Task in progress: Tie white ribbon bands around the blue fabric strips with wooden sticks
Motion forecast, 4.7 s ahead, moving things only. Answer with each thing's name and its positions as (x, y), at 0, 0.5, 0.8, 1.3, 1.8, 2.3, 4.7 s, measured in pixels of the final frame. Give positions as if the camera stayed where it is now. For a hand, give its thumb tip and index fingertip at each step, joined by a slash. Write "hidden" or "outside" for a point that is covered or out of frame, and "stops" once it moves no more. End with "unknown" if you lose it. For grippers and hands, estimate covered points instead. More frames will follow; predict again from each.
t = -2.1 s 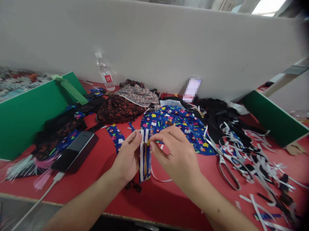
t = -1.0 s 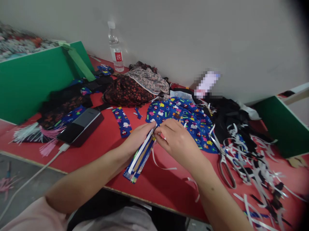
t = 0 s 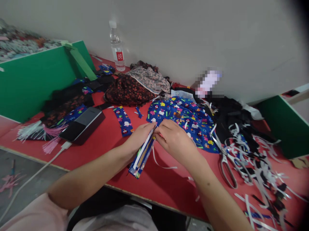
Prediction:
blue patterned fabric strip with wooden stick: (143, 153) (143, 151) (142, 151) (143, 152) (143, 152) (144, 150) (156, 140)
long white tape backing strip: (143, 150) (143, 148) (142, 148) (143, 148) (143, 148) (144, 146) (156, 134)
right hand: (155, 132)/(156, 137) (155, 132)/(154, 136) (156, 131)/(154, 135) (156, 131)/(155, 135) (158, 132)/(157, 135) (157, 131)/(156, 135) (175, 122)/(174, 118)

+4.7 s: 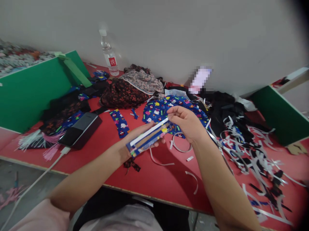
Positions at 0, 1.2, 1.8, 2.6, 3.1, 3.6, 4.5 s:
blue patterned fabric strip with wooden stick: (150, 137) (156, 139) (158, 142) (158, 141) (159, 143) (158, 144) (162, 129)
long white tape backing strip: (150, 132) (161, 135) (165, 143) (162, 141) (163, 144) (163, 145) hidden
right hand: (167, 118)/(166, 115) (167, 118)/(166, 119) (163, 122)/(161, 123) (165, 124)/(164, 127) (167, 126)/(167, 130) (167, 126)/(166, 130) (169, 125)/(165, 127)

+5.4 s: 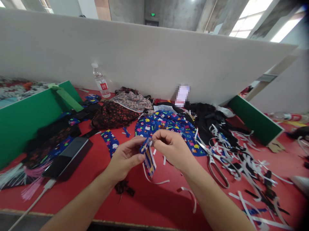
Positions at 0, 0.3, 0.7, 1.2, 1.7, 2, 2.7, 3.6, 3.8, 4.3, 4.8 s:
blue patterned fabric strip with wooden stick: (148, 157) (144, 149) (137, 143) (131, 136) (133, 135) (143, 135) (141, 194) (147, 170) (146, 168) (139, 173) (144, 164)
thin roll of white tape: hidden (175, 156) (175, 156) (175, 156) (175, 156) (175, 156) (175, 156) (172, 155) (175, 149) (161, 159) (162, 162)
long white tape backing strip: (153, 157) (150, 145) (158, 146) (167, 143) hidden hidden hidden hidden hidden hidden hidden
left hand: (144, 156)/(146, 140) (134, 146)/(138, 133) (119, 139)/(125, 123) (112, 134)/(113, 119) (113, 131)/(114, 119) (125, 134)/(125, 120) (157, 161)/(167, 160) (149, 147)/(156, 150) (147, 146)/(155, 147) (144, 145)/(150, 145) (144, 148)/(149, 147)
right hand: (153, 142)/(154, 146) (155, 141)/(155, 145) (168, 144)/(168, 147) (178, 143)/(179, 147) (183, 141)/(184, 146) (164, 154)/(173, 130) (166, 171)/(159, 147) (178, 165)/(176, 165) (181, 152)/(178, 153) (167, 145)/(164, 145) (165, 147)/(164, 151)

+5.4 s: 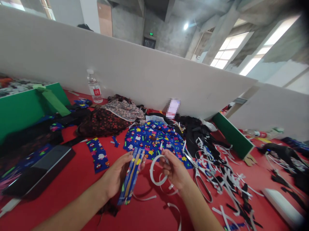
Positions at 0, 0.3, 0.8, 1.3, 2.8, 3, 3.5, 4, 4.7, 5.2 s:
blue patterned fabric strip with wooden stick: (131, 176) (139, 175) (134, 178) (133, 179) (128, 182) (128, 183) (134, 190) (132, 208) (141, 214) (135, 216)
thin roll of white tape: (159, 170) (167, 180) (164, 181) (163, 182) (163, 183) (164, 182) hidden hidden hidden (148, 194)
left hand: (136, 158)/(139, 154) (139, 159)/(141, 154) (140, 161)/(141, 155) (141, 162)/(143, 158) (136, 159)/(134, 163) (136, 159)/(134, 162) (142, 171)/(143, 168) (139, 180)/(141, 181) (140, 183)/(141, 183) (139, 178)/(139, 179)
right hand: (165, 152)/(165, 155) (162, 155)/(161, 158) (148, 157)/(149, 162) (147, 158)/(148, 162) (148, 162)/(146, 163) (148, 162)/(146, 163) (150, 170)/(150, 173) (150, 179)/(147, 165) (151, 181)/(146, 175) (149, 180)/(144, 178)

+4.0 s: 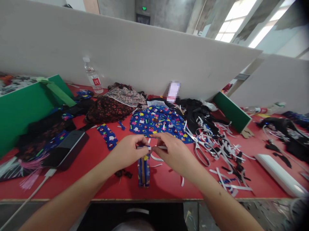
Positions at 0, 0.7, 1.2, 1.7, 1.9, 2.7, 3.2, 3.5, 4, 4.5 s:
blue patterned fabric strip with wooden stick: (143, 168) (151, 172) (146, 173) (143, 153) (149, 155) (147, 167) (146, 152) (145, 156) (144, 153) (142, 151)
thin roll of white tape: hidden hidden (155, 157) (170, 137) (166, 142) (165, 140) hidden hidden hidden hidden
left hand: (146, 149)/(148, 150) (148, 152)/(148, 152) (146, 148)/(146, 149) (139, 132)/(139, 133) (142, 134)/(141, 134) (148, 144)/(145, 142) (147, 138)/(147, 136) (148, 139)/(148, 135) (150, 140)/(150, 133) (148, 138)/(148, 131)
right hand: (155, 148)/(152, 138) (156, 150)/(152, 146) (154, 148)/(150, 147) (165, 144)/(163, 146) (160, 144)/(160, 147) (148, 145)/(148, 146) (156, 133)/(157, 135) (156, 133)/(155, 136) (155, 135)/(154, 138) (155, 133)/(152, 134)

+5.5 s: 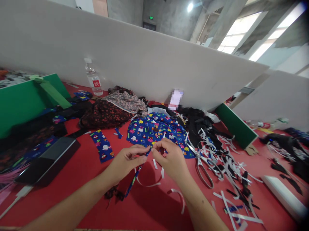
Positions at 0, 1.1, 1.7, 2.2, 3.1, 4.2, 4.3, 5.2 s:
left hand: (148, 158)/(151, 149) (143, 150)/(143, 143) (144, 153)/(145, 144) stops
right hand: (155, 150)/(154, 153) (150, 141)/(149, 146) (150, 143)/(150, 147) stops

